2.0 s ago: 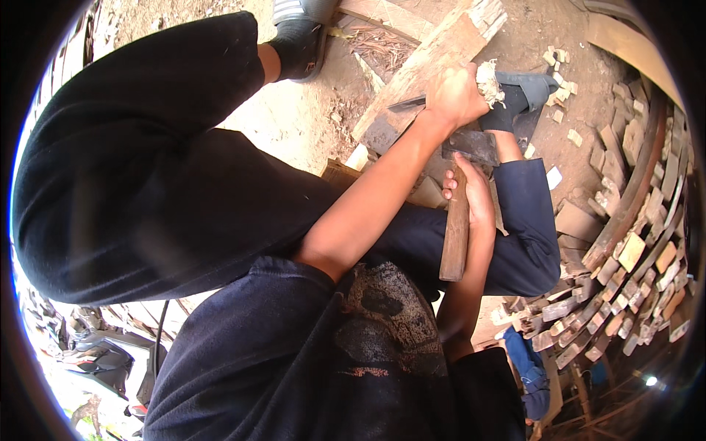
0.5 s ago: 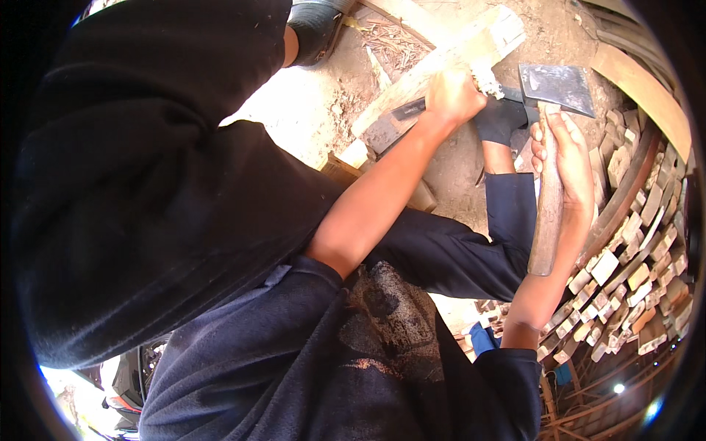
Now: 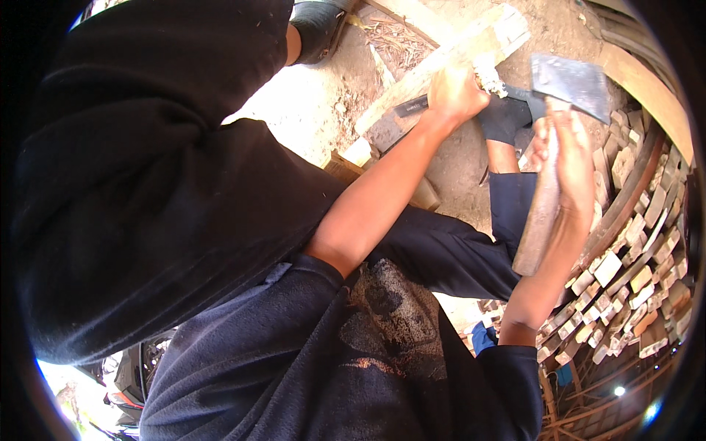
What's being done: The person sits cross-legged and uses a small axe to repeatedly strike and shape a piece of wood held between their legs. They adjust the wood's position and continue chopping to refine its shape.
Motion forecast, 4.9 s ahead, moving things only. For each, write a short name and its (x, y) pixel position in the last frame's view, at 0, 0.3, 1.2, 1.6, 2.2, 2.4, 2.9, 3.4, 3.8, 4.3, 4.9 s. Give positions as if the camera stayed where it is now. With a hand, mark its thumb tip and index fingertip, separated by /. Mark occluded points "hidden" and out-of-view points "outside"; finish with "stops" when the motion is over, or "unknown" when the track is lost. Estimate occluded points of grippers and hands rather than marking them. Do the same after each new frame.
small axe with wooden handle: (553, 149) (555, 145) (544, 136) (552, 140) (549, 131) (547, 141) (548, 127) (537, 142) (554, 149) (548, 149) (529, 156)
left hand: (483, 85)/(481, 73) (480, 88)/(478, 72) (484, 81)/(478, 68) (481, 82)/(474, 71) (481, 81)/(473, 74) (482, 83)/(473, 69) (480, 83)/(473, 68) (475, 87)/(468, 66) (484, 89)/(485, 79) (482, 82)/(479, 67) (474, 98)/(472, 86)
right hand: (552, 110)/(541, 115) (551, 101)/(540, 104) (527, 93)/(523, 100) (543, 92)/(534, 96) (553, 85)/(542, 90) (538, 91)/(526, 96) (548, 80)/(532, 80) (530, 99)/(521, 105) (554, 101)/(537, 101) (540, 104)/(528, 107) (532, 112)/(518, 113)

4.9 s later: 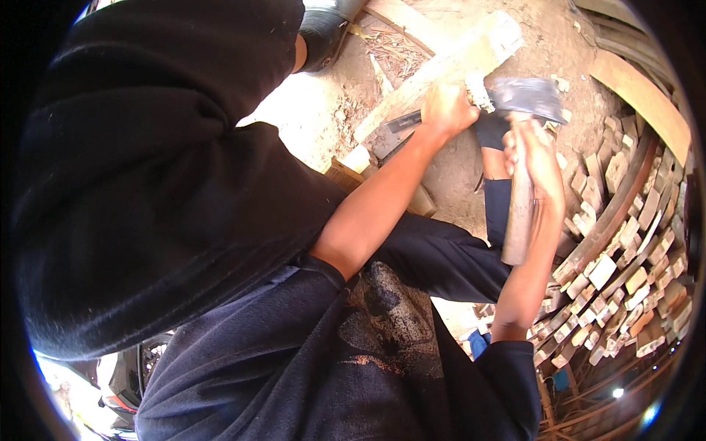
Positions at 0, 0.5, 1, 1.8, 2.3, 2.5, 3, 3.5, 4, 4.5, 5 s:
small axe with wooden handle: (522, 160) (454, 212) (457, 202) (451, 199) (451, 201) (452, 200) (447, 199) (495, 216) (535, 178) (546, 170) (533, 179)
chisel with frayed handle end: (443, 107) (381, 73) (404, 72) (416, 90) (423, 86) (394, 100) (429, 87) (451, 106) (454, 122) stops
left hand: (468, 105)/(466, 93) (402, 68)/(383, 70) (437, 53)/(425, 62) (445, 72)/(431, 86) (448, 73)/(438, 85) (430, 78)/(421, 89) (462, 71)/(454, 74) (474, 102)/(465, 102) (480, 125)/(474, 112) stops
right hand: (524, 117)/(511, 119) (457, 176)/(451, 178) (471, 165)/(461, 167) (466, 163)/(455, 165) (466, 161)/(453, 182) (466, 162)/(452, 183) (463, 163)/(454, 164) (506, 176)/(494, 174) (531, 142)/(524, 143) (544, 133)/(536, 132) (529, 142)/(522, 143)

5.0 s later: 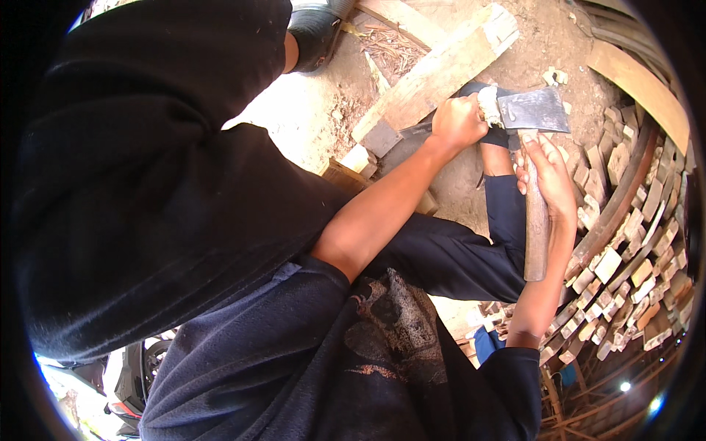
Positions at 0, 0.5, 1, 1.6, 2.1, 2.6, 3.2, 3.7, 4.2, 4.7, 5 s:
small axe with wooden handle: (535, 174) (540, 163) (537, 164) (529, 153) (535, 160) (531, 159) (542, 160) (529, 157) (545, 154) (528, 151) (537, 147)
right hand: (530, 136)/(523, 138) (535, 126)/(529, 128) (528, 127)/(524, 129) (531, 117)/(525, 119) (533, 123)/(527, 125) (532, 126)/(528, 126) (539, 126)/(534, 128) (521, 125)/(514, 124) (543, 119)/(536, 122) (529, 120)/(525, 118) (538, 117)/(531, 120)

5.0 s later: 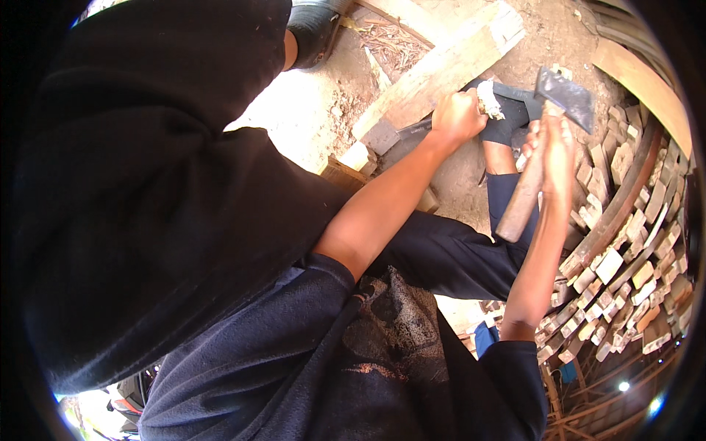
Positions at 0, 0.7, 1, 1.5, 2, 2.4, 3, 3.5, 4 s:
small axe with wooden handle: (541, 146) (555, 158) (537, 161) (545, 139) (528, 155) (476, 199) (464, 191) (460, 184) (466, 182)
chisel with frayed handle end: (453, 115) (453, 115) (450, 114) (450, 112) (447, 113) (435, 95) (422, 81) (419, 77) (427, 82)
left hand: (481, 115)/(472, 105) (478, 116)/(471, 105) (477, 115)/(468, 104) (477, 111)/(464, 99) (477, 113)/(465, 98) (468, 103)/(451, 80) (446, 85)/(426, 65) (439, 83)/(420, 57) (462, 82)/(440, 30)
right hand: (542, 115)/(535, 118) (555, 120)/(545, 123) (531, 126)/(525, 131) (542, 104)/(534, 107) (524, 123)/(519, 121) (478, 170)/(475, 165) (480, 160)/(474, 159) (478, 155)/(469, 158) (482, 150)/(473, 159)

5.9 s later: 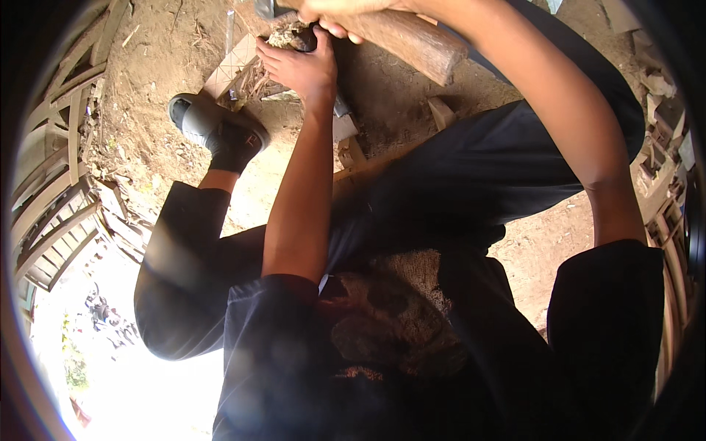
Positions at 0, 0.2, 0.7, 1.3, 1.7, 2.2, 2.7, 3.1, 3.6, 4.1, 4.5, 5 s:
small axe with wooden handle: (353, 22) (342, 27) (343, 32) (342, 30) (371, 20) (358, 33) (357, 36) (361, 32) (360, 29) (367, 33) (372, 46) (347, 42)
chisel with frayed handle end: (311, 64) (304, 69) (306, 71) (300, 72) (308, 64) (303, 68) (293, 72) (300, 68) (300, 69) (308, 73) (280, 73) (294, 65)
left hand: (317, 32)/(253, 45) (309, 38)/(252, 46) (325, 34)/(253, 47) (310, 36)/(249, 50) (313, 31)/(258, 38) (308, 39)/(256, 45) (285, 33)/(290, 43) (299, 30)/(306, 40) (301, 27)/(305, 36) (307, 33)/(311, 38) (272, 39)/(277, 43) (296, 32)/(295, 34)
right hand: (310, 18)/(324, 35) (303, 25)/(319, 40) (299, 37)/(319, 50) (312, 28)/(325, 46) outside/(324, 21) (302, 30)/(319, 41) (310, 33)/(326, 48) (307, 33)/(321, 48) (310, 25)/(321, 35) (318, 28)/(330, 43) (326, 35)/(350, 52) (286, 55)/(299, 40)

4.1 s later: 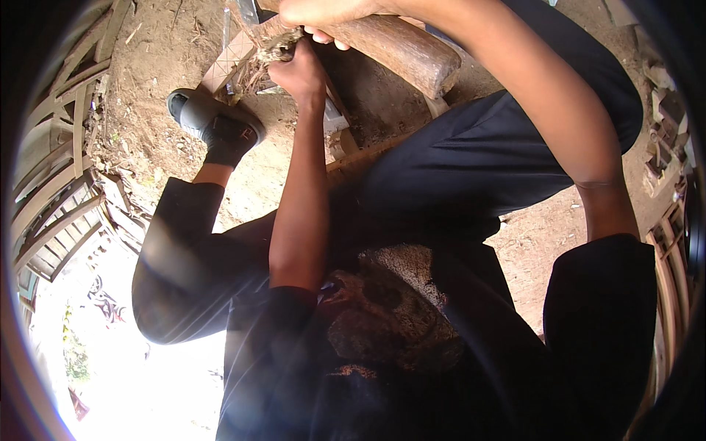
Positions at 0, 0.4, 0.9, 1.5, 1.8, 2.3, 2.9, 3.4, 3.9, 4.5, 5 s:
small axe with wooden handle: (347, 25) (350, 37) (319, 33) (306, 55) (286, 50) (294, 55) (284, 77) (266, 102) (311, 92) (303, 84) (310, 84)
chisel with frayed handle end: (300, 69) (273, 70) (285, 62) (332, 49) (331, 44) (305, 55) (308, 48) (235, 87) (277, 63) (273, 68) (280, 62)
left hand: (298, 31)/(303, 35) (265, 37)/(269, 41) (286, 30)/(286, 32) (337, 24)/(324, 26) (336, 18)/(325, 20) (303, 20)/(290, 16) (311, 18)/(302, 15) (233, 53)/(235, 50) (279, 35)/(282, 35) (279, 35)/(276, 65) (288, 36)/(285, 53)
right hand: (297, 23)/(312, 37) (303, 28)/(329, 44) (263, 49)/(278, 35) (290, 56)/(299, 40) (281, 58)/(290, 49) (277, 58)/(285, 44) (253, 62)/(262, 56) (203, 91)/(216, 75) (237, 72)/(252, 59) (253, 77)/(263, 55) (253, 71)/(267, 43)

